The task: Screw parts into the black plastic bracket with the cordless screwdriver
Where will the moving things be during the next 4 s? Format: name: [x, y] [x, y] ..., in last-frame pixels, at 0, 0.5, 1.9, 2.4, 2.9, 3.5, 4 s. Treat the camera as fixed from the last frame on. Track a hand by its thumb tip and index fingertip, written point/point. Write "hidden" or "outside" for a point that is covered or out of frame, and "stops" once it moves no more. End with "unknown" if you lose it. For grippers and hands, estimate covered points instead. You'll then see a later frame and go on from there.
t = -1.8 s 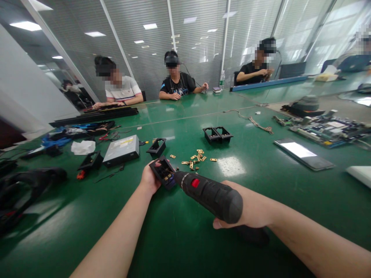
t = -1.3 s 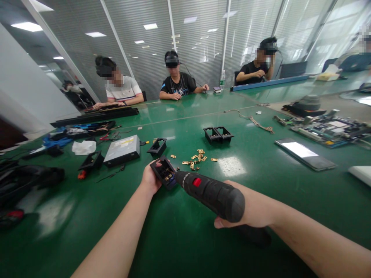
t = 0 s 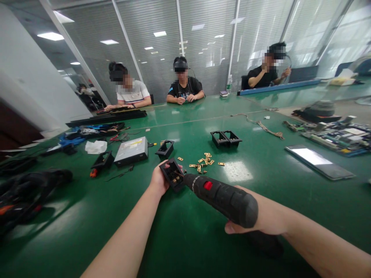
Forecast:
right hand: [229, 239]/[226, 221] [227, 239]/[222, 218] [224, 240]/[216, 209] [225, 240]/[219, 213] [225, 238]/[220, 210] [224, 238]/[218, 210] [225, 237]/[216, 206]

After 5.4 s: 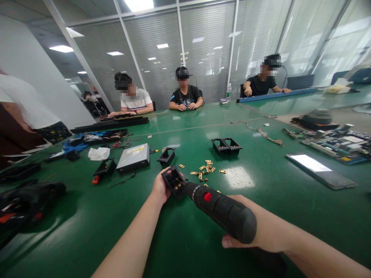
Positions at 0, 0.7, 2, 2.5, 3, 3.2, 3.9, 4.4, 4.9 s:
right hand: [227, 248]/[217, 204] [227, 250]/[217, 212] [226, 250]/[220, 221] [225, 250]/[220, 221] [226, 249]/[220, 218] [225, 248]/[218, 213] [227, 250]/[217, 210] [226, 248]/[217, 211] [226, 249]/[218, 215]

